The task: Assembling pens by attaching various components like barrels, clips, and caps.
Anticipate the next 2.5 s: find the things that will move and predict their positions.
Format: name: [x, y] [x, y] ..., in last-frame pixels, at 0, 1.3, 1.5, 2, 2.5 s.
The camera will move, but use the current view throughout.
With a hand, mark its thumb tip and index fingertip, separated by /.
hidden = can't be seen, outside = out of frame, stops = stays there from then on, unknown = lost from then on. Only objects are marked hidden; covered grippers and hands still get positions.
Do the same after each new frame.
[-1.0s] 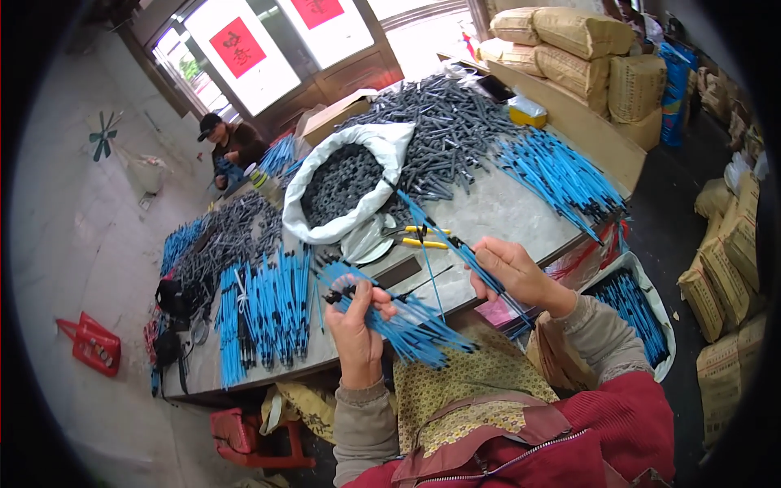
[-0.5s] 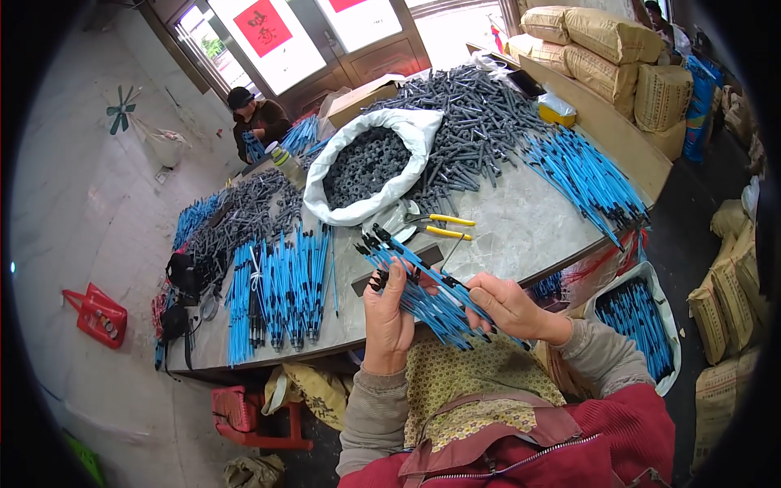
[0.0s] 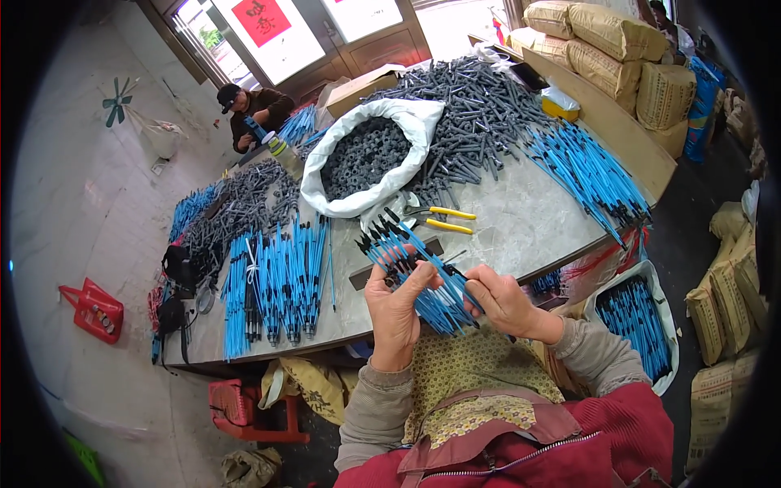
bundle of blue rods with black tips: [419, 284] [440, 287] [449, 286] [451, 293] [448, 320]
left hand: [426, 265]/[411, 253] [436, 279]/[454, 257] [456, 288]/[465, 264] [459, 295]/[465, 269] [459, 319]/[458, 291]
right hand: [467, 286]/[464, 286] [477, 257]/[472, 242] [466, 265]/[465, 231] [452, 276]/[453, 235] [463, 285]/[463, 244]

